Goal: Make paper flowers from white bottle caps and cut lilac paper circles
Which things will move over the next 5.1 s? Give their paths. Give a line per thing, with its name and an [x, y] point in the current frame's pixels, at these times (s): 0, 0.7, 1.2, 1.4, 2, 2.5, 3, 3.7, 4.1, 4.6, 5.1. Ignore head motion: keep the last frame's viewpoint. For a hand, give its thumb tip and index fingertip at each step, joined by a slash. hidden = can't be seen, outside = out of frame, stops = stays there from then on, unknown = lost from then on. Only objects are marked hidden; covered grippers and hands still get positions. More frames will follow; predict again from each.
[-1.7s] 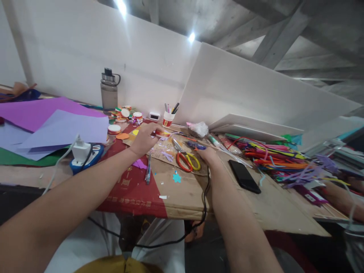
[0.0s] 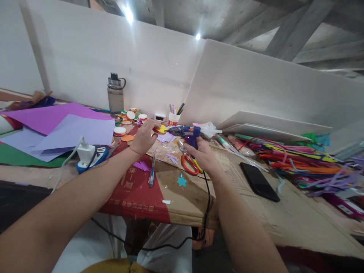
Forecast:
white bottle cap flower with red rim and yellow center: [161, 130] [160, 130] [160, 130] [160, 130] [159, 128] [161, 130] [163, 133] [169, 138] [171, 140] stops
blue hot glue gun: [189, 134] [189, 135] [189, 136] [190, 136] [212, 135] [206, 151] [214, 153] stops
lilac paper strip: hidden hidden hidden hidden hidden hidden [172, 155] [190, 136] [181, 139] [177, 142] [174, 142]
left hand: [155, 132]/[160, 130] [154, 132]/[159, 130] [154, 133]/[159, 131] [154, 133]/[159, 130] [155, 132]/[158, 127] [156, 132]/[159, 129] [158, 136]/[161, 132] [163, 140]/[168, 138] [164, 142]/[169, 140] [164, 142]/[170, 140] [165, 141]/[174, 139]
right hand: [184, 144]/[183, 138] [185, 144]/[183, 138] [185, 145]/[183, 138] [185, 145]/[183, 138] [206, 139]/[205, 140] [210, 147]/[217, 147] [173, 156]/[173, 156] [192, 138]/[192, 140] [185, 142]/[184, 141] [181, 144]/[178, 145] [179, 145]/[176, 145]

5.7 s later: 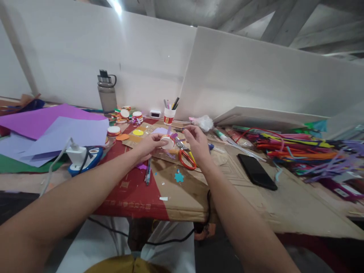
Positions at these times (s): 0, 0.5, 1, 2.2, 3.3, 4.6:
lilac paper strip: [174, 137] [177, 140] [177, 141] [176, 139] [168, 132] [170, 129]
right hand: [185, 130]/[184, 129] [187, 127]/[176, 131] [184, 129]/[176, 132] [186, 129]/[180, 128] [172, 140]/[174, 144] [173, 139]/[173, 142]

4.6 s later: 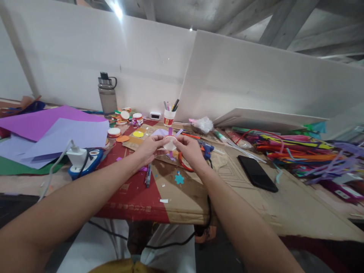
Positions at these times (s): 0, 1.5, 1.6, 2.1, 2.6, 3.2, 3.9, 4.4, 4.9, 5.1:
white bottle cap flower with red rim and yellow center: [170, 143] [158, 131] [157, 130] [153, 124] [151, 123] stops
blue hot glue gun: [206, 149] [204, 136] [202, 131] [194, 125] [191, 127] stops
left hand: [172, 139]/[170, 139] [158, 131]/[155, 128] [158, 130]/[155, 128] [155, 126]/[152, 123] [153, 125]/[150, 122] [150, 125]/[147, 114] stops
right hand: [173, 140]/[174, 143] [204, 144]/[203, 144] [200, 140]/[199, 140] [189, 136]/[190, 129] [186, 137]/[187, 132] [184, 140]/[183, 133] [184, 140]/[183, 131] [184, 139]/[186, 135] unknown

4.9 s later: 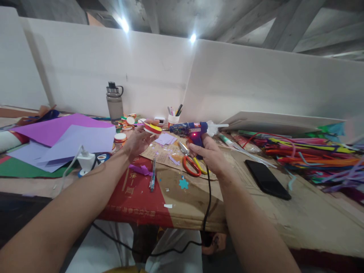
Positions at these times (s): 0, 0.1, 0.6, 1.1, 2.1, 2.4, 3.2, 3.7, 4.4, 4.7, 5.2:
white bottle cap flower with red rim and yellow center: [152, 128] [152, 128] [153, 128] [155, 125] [163, 133] [163, 133] [164, 134] [164, 136] [165, 143] stops
blue hot glue gun: [194, 131] [194, 131] [195, 131] [210, 144] [211, 153] stops
lilac paper strip: hidden hidden hidden hidden [171, 160] [172, 160] [173, 154] [176, 151] [183, 144] [176, 143] [175, 143]
left hand: [154, 130]/[152, 120] [154, 130]/[152, 120] [153, 128]/[152, 122] [155, 127]/[152, 126] [161, 136]/[157, 133] [161, 137]/[157, 133] [161, 137]/[158, 133] [163, 138]/[160, 133] [164, 143]/[162, 137] stops

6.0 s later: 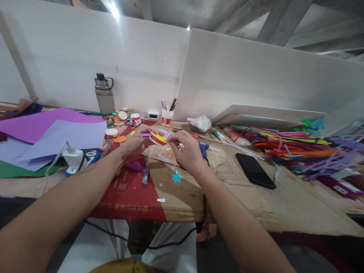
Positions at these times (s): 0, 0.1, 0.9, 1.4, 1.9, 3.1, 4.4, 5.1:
white bottle cap flower with red rim and yellow center: [158, 138] [158, 138] [160, 133] [161, 129] [162, 130] [161, 130] [157, 128] [155, 129]
lilac paper strip: [166, 139] [166, 139] [169, 136] [174, 138] [174, 137] [174, 138] hidden hidden
right hand: [172, 142]/[167, 143] [172, 142]/[167, 142] [172, 137]/[171, 129] [182, 126]/[174, 130] [182, 128]/[176, 130] [180, 129]/[175, 130] [172, 146]/[171, 147] [161, 156]/[159, 156]

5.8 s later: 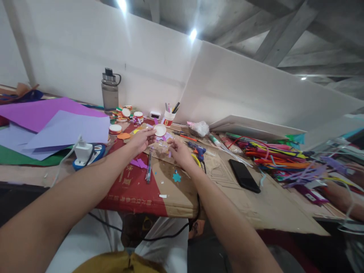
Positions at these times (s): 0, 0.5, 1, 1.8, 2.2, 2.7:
white bottle cap flower with red rim and yellow center: [160, 130] [159, 130] [156, 121] [152, 114] [145, 116] [144, 117]
blue hot glue gun: [198, 149] [193, 145] [190, 141] [184, 133] stops
left hand: [156, 131]/[155, 131] [155, 130]/[155, 130] [153, 125]/[151, 126] [149, 116]/[150, 120] [147, 116]/[150, 115] [146, 116]/[151, 111]
right hand: [170, 148]/[167, 144] [193, 145]/[195, 147] unknown

